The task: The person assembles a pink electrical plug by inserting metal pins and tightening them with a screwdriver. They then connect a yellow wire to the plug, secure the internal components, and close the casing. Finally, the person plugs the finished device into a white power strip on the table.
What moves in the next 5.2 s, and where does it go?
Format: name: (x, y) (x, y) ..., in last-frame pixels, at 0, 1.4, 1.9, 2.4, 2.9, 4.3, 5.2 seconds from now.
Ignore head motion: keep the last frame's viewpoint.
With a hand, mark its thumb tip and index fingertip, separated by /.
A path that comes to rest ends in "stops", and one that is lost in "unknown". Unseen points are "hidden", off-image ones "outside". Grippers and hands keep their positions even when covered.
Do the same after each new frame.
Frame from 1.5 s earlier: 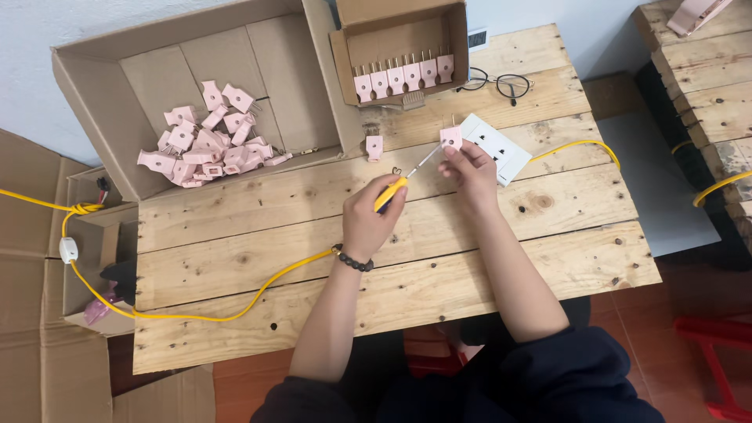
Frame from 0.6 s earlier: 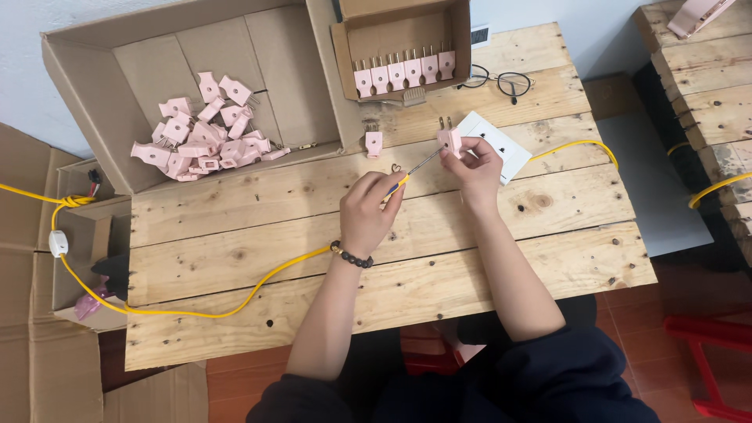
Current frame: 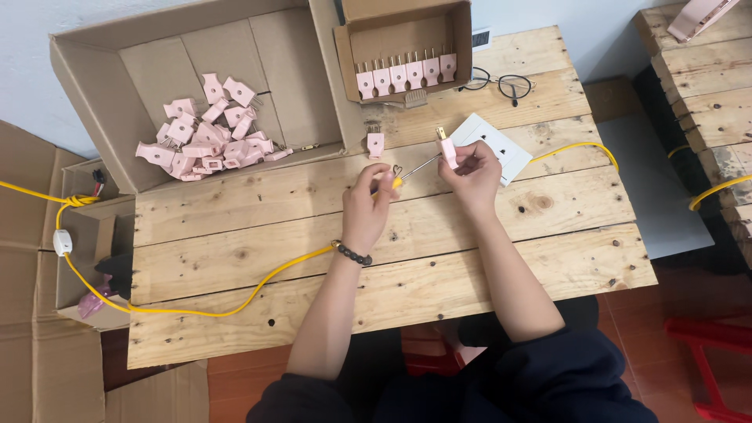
yellow-handled screwdriver: (402, 179) (406, 184) (406, 192) (408, 182) (410, 194) (416, 197) (404, 183)
pink plug: (448, 149) (439, 156) (439, 150) (436, 152) (438, 152) (439, 162) (446, 145)
left hand: (389, 176)/(390, 171) (406, 190)/(410, 177) (406, 184)/(429, 183) (407, 190)/(411, 172) (409, 188)/(427, 175) (417, 196)/(430, 175) (418, 198)/(412, 165)
right hand: (432, 156)/(451, 150) (431, 162)/(440, 145) (424, 154)/(435, 135) (431, 161)/(436, 142) (424, 156)/(434, 142) (431, 171)/(435, 160) (437, 150)/(437, 146)

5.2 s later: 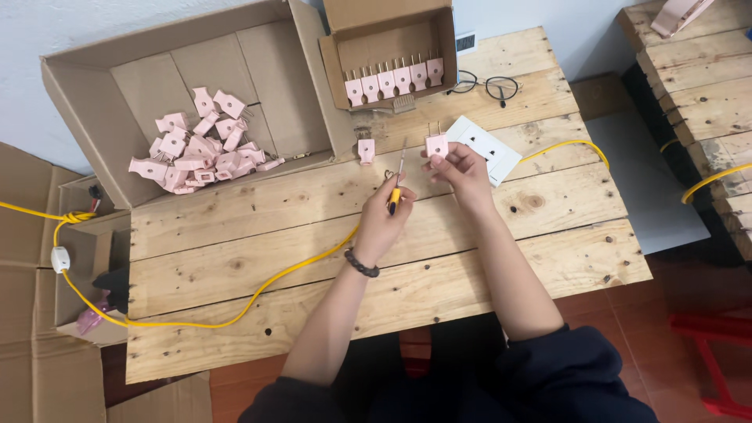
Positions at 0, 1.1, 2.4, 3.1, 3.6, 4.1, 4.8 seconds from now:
yellow-handled screwdriver: (397, 186) (406, 189) (410, 185) (415, 199) (423, 193) stops
pink plug: (437, 147) (444, 148) (441, 156) (452, 142) (378, 73) (353, 60) (353, 56)
left hand: (412, 200)/(405, 168) (402, 196)/(409, 181) (405, 198)/(414, 174) (421, 199)/(423, 184) stops
right hand: (428, 152)/(428, 148) (431, 156)/(438, 140) (433, 162)/(440, 149) (443, 132)/(455, 126) (366, 77)/(371, 54) (339, 45)/(338, 33) (333, 57)/(350, 50)

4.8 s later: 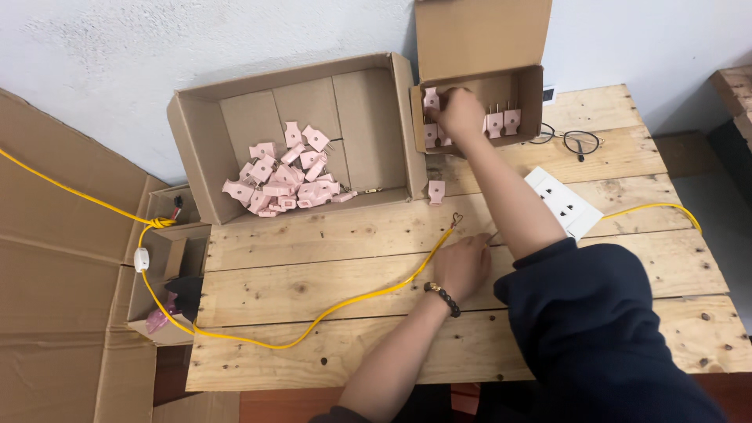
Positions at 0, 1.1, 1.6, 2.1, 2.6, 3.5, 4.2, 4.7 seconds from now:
yellow-handled screwdriver: (489, 241) (491, 237) (508, 227) (482, 232) (448, 215) (450, 229) stops
pink plug: (436, 190) (436, 190) (436, 189) (488, 185) (498, 208) (506, 209) (493, 209) (500, 211)
yellow wire: (294, 343) (294, 343) (294, 343) (294, 348) (288, 358) stops
left hand: (493, 246)/(494, 233) (499, 241)/(496, 229) (489, 258)/(485, 257) (473, 242)/(481, 227) (451, 221)/(449, 198) (446, 237)/(452, 220) (443, 234)/(450, 227) (442, 238)/(455, 227)
right hand: (415, 101)/(431, 94) (417, 93)/(424, 78) (419, 194)/(447, 174) (480, 181)/(479, 168) (507, 203)/(489, 191) (498, 203)/(492, 195) (505, 202)/(485, 192) (499, 206)/(494, 194)

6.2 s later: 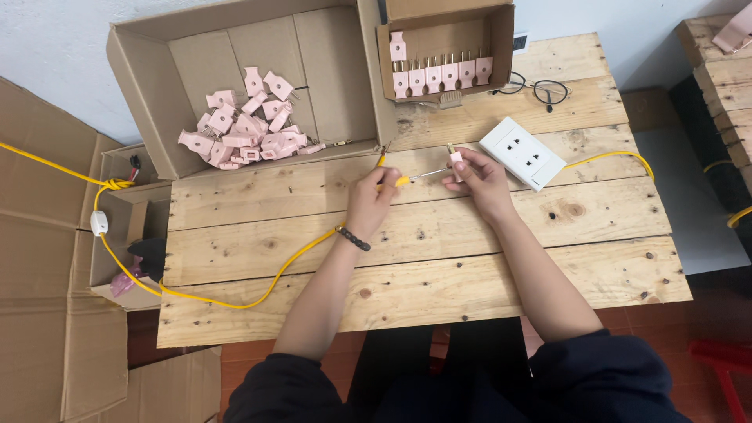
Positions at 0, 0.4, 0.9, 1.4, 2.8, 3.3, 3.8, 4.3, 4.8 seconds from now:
left hand: (398, 168)/(402, 172) (404, 172)/(405, 166) (405, 179)/(406, 159) (395, 164)/(401, 166) (410, 182)/(412, 169) (401, 179)/(401, 176) (402, 179)/(402, 177) (396, 172)/(395, 167) (395, 172)/(394, 167)
right hand: (454, 158)/(452, 144) (453, 157)/(453, 143) (456, 153)/(454, 139) (448, 159)/(449, 142) (461, 154)/(452, 139) (444, 161)/(450, 143) (446, 163)/(452, 144) (459, 175)/(456, 157) (448, 171)/(452, 153)

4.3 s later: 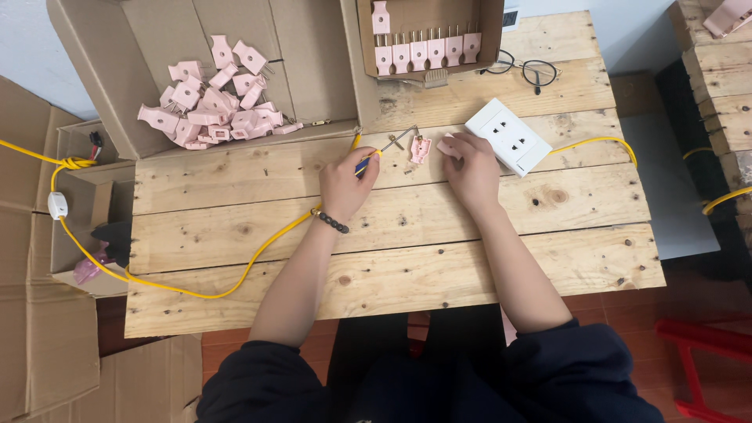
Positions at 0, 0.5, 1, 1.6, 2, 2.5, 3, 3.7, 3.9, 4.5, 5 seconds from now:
yellow-handled screwdriver: (377, 153) (377, 152) (379, 154) (379, 153) (378, 153) (384, 161) (392, 167) stops
pink plug casing half: (419, 149) (419, 149) (424, 152) (430, 157) stops
metal plug pin: (416, 132) (416, 132) (427, 132) (442, 133) (452, 133) (465, 130) (452, 139) (449, 137) (448, 139) (447, 141) (442, 144)
left hand: (379, 151)/(378, 147) (378, 152)/(378, 147) (380, 152)/(379, 148) (379, 154)/(378, 148) (379, 154)/(378, 148) (386, 161)/(387, 154) (390, 171)/(392, 162) stops
right hand: (446, 156)/(443, 137) (434, 151)/(439, 132) (406, 170)/(408, 141) (432, 147)/(429, 141) (445, 138)/(452, 120) (458, 128)/(469, 116) (443, 135)/(447, 129) (450, 133)/(444, 125) (450, 133)/(445, 124) (448, 135)/(443, 131) (443, 136)/(438, 133)

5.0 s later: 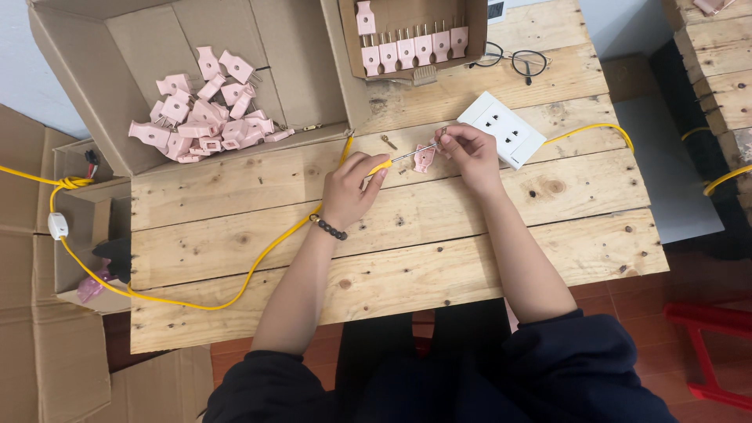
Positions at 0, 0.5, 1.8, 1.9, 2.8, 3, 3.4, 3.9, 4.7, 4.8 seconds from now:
yellow-handled screwdriver: (388, 163) (385, 165) (389, 163) (388, 164) (383, 162) (383, 164) (385, 165) (379, 155) (363, 148) (368, 146)
metal plug pin: (437, 141) (435, 142) (442, 138) (442, 138) (436, 143) (436, 141) (436, 140) (440, 137) (419, 139) hidden
left hand: (382, 168)/(389, 157) (372, 156)/(383, 160) (381, 169)/(384, 161) (381, 170)/(384, 164) (381, 161)/(383, 147) (377, 151)/(382, 154) (378, 153)/(382, 153) (369, 148)/(378, 144) (363, 153)/(363, 142) (368, 149)/(366, 132)
right hand: (437, 133)/(432, 129) (432, 133)/(428, 131) (443, 127)/(436, 120) (442, 128)/(435, 121) (433, 132)/(431, 125) (432, 131)/(429, 125) (431, 128)/(429, 121) (440, 123)/(436, 119) (411, 158)/(408, 145) (399, 179)/(395, 154)

